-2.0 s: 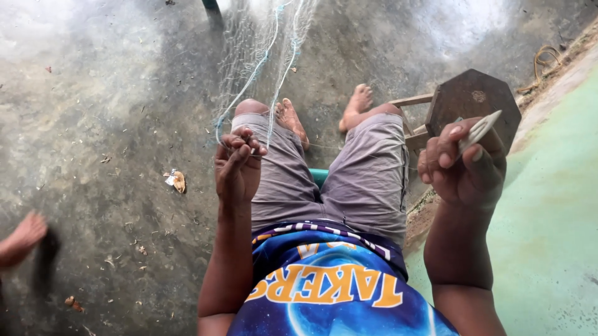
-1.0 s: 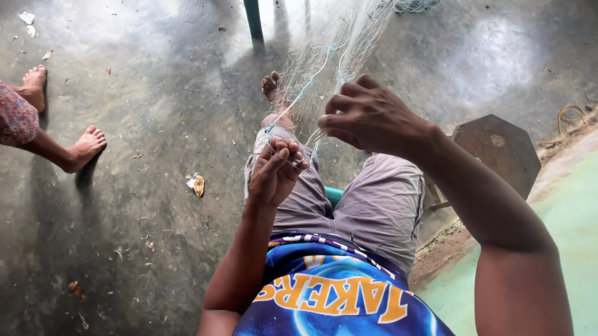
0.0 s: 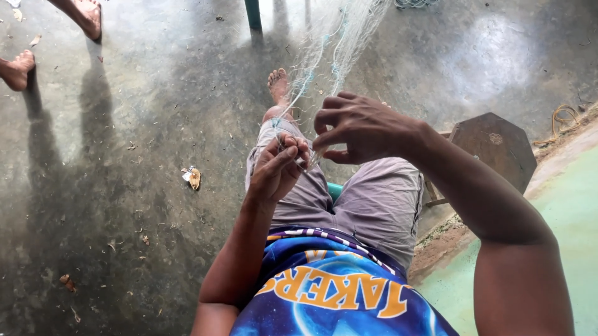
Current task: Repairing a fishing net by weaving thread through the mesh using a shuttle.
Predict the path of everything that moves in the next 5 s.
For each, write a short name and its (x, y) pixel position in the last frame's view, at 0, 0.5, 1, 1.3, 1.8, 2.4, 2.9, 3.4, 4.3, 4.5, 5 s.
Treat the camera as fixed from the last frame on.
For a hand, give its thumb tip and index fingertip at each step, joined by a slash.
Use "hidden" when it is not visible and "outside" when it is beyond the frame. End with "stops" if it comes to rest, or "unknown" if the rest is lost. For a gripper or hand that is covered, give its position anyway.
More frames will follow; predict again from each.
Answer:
white netting shuttle: (310, 157) (307, 188) (385, 144) (373, 165) (372, 148) (354, 127) (316, 104) (324, 124) (335, 149) (347, 145) (412, 193)
white fishing net with blue cord: (322, 61) (326, 62) (319, 70) (317, 70) (318, 71) (316, 73) (316, 61) (332, 52) (348, 69) (352, 67) (351, 64)
left hand: (293, 150)/(291, 144) (295, 148)/(298, 143) (294, 150)/(297, 133) (294, 151)/(293, 138) (291, 144)/(289, 139) (299, 154)/(300, 143) (305, 152)/(303, 147) (307, 147)/(306, 149) (333, 154)/(333, 154) (338, 155)/(337, 154) (338, 145)/(337, 149)
right hand: (327, 157)/(315, 155) (307, 188)/(295, 180) (384, 144)/(370, 141) (362, 173)/(359, 148) (368, 158)/(361, 152) (354, 132)/(348, 129) (320, 102)/(318, 100) (299, 134)/(304, 104) (340, 153)/(342, 142) (347, 154)/(354, 126) (405, 193)/(384, 179)

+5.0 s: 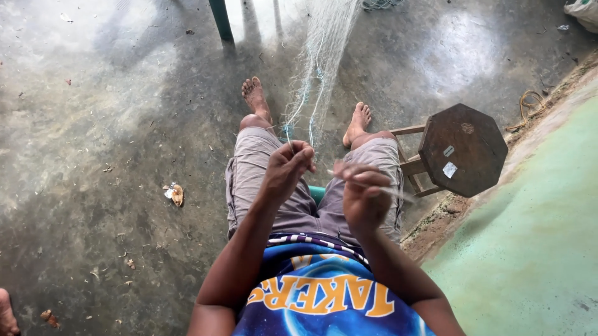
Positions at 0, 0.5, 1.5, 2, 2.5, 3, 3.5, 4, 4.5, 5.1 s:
white netting shuttle: (385, 190) (323, 220) (320, 238) (340, 232) (389, 207) (362, 219) (360, 223) (370, 213) (377, 208) (360, 197)
white fishing net with blue cord: (316, 69) (313, 74) (303, 81) (302, 77) (307, 81) (304, 77) (300, 78) (302, 77) (303, 78) (267, 74)
left hand: (312, 149)/(311, 153) (310, 153)/(309, 157) (292, 154)/(297, 154) (297, 144)/(302, 150) (310, 168)/(309, 162) (302, 146)/(307, 143) (303, 146)/(307, 144) (299, 150)/(306, 138) (300, 159)/(298, 145) (265, 150)/(259, 145)
right hand: (378, 190)/(358, 179) (310, 216)/(301, 209) (307, 236)/(298, 235) (318, 228)/(309, 229) (350, 209)/(343, 214) (335, 220)/(328, 223) (329, 220)/(321, 224) (338, 215)/(331, 217) (344, 208)/(336, 210) (332, 202)/(322, 204)

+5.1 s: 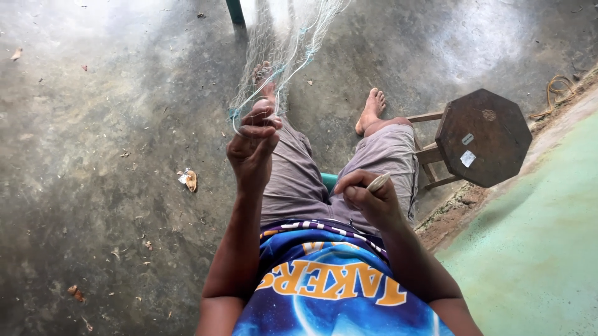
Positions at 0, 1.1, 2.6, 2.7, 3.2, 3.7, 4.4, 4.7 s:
white netting shuttle: (377, 184) (306, 230) (304, 140) (302, 141) (298, 140) (329, 143) (312, 131) (308, 133)
white fishing net with blue cord: (283, 54) (303, 56) (304, 59) (302, 58) (305, 51) (292, 50) (300, 52) (298, 53)
left hand: (279, 134)/(274, 129) (286, 154)/(281, 151) (277, 148)/(281, 147) (278, 146)/(280, 146) (281, 138)/(284, 138) (274, 134)/(278, 133) (278, 136)/(283, 135) (277, 135)/(283, 134)
right hand: (347, 188)/(336, 190) (288, 219)/(279, 217) (305, 146)/(307, 136) (301, 148)/(305, 137) (289, 161)/(284, 154) (321, 156)/(320, 141) (313, 139)/(310, 126) (308, 141)/(306, 129)

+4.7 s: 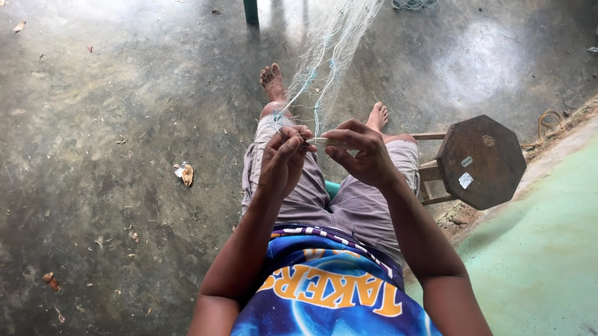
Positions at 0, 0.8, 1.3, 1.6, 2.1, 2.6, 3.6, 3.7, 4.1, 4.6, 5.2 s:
white netting shuttle: (325, 140) (313, 145) (389, 174) (414, 168) (461, 97) (452, 49) (532, 40) (539, 39) (568, 36) (376, 153) (402, 157)
white fishing net with blue cord: (323, 62) (333, 63) (336, 58) (338, 60) (331, 64) (329, 65) (324, 64) (323, 64) (326, 65) (353, 56) (379, 63)
left hand: (293, 139)/(298, 139) (308, 148)/(308, 142) (305, 137)/(307, 137) (303, 139)/(304, 139) (306, 144)/(303, 142) (318, 150)/(301, 146) (317, 146)/(301, 149) (317, 144)/(299, 150) (319, 144)/(299, 145) (316, 136)/(315, 137) (328, 114)/(327, 112)
right hand: (324, 149)/(324, 136) (306, 149)/(307, 133) (390, 179)/(371, 165) (424, 173)/(399, 163) (468, 90)/(450, 87) (479, 11)/(450, 34) outside/(531, 23) (539, 6)/(545, 27) (567, 43)/(559, 28) (389, 135)/(380, 136) (412, 149)/(405, 146)

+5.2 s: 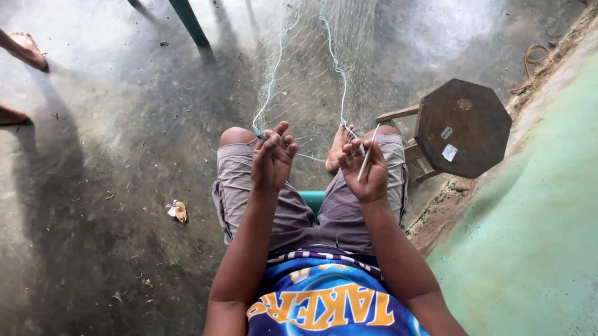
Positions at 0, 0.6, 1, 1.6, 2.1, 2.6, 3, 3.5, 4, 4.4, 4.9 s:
white netting shuttle: (367, 155) (355, 151) (343, 146) (330, 144) (298, 137) (259, 129) (248, 138) (236, 156) (234, 224) (207, 273) (230, 229)
white fishing net with blue cord: (313, 70) (294, 68) (283, 76) (248, 77) (228, 85) (231, 82) (228, 83) (235, 82) (240, 79) (247, 79) (250, 78)
left hand: (276, 137)/(273, 136) (250, 132)/(254, 133) (247, 145)/(250, 146) (243, 157)/(235, 159) (233, 156)/(224, 164) (234, 158)/(225, 166) (244, 157)/(228, 164) (249, 157)/(234, 165) (250, 151)/(240, 159) (254, 154)/(245, 161) (262, 151)/(250, 159)
right hand: (376, 144)/(367, 144) (361, 138)/(354, 141) (347, 133)/(339, 135) (336, 128)/(326, 131) (360, 109)/(339, 104) (261, 132)/(266, 121) (253, 138)/(256, 128) (238, 169)/(234, 138) (232, 226)/(222, 221) (214, 271)/(200, 273) (243, 233)/(232, 216)

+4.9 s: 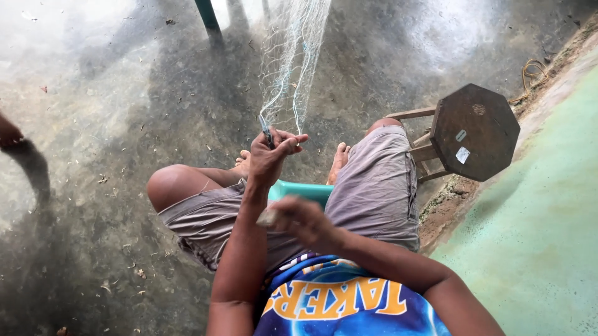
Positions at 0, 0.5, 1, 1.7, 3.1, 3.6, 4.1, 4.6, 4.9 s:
white netting shuttle: (268, 217) (308, 144) (299, 142) (298, 140) (336, 134) (348, 109) (361, 117) (362, 156) (340, 196)
white fishing net with blue cord: (292, 62) (281, 64) (286, 68) (286, 63) (288, 68) (290, 84) (298, 91) (296, 97) (297, 100)
left hand: (296, 140)/(281, 147) (285, 136)/(272, 144) (285, 137)/(272, 145) (290, 139)/(275, 148) (290, 142)/(275, 148) (291, 146)/(279, 150) (294, 150)/(287, 151) (292, 150)/(288, 153) (292, 152)/(288, 157)
right hand: (282, 223)/(271, 204) (315, 150)/(312, 146) (308, 145)/(306, 144) (307, 142)/(303, 141) (333, 150)/(334, 150) (338, 124)/(341, 125) (351, 130)/(355, 131) (350, 165)/(352, 164) (331, 202)/(326, 198)

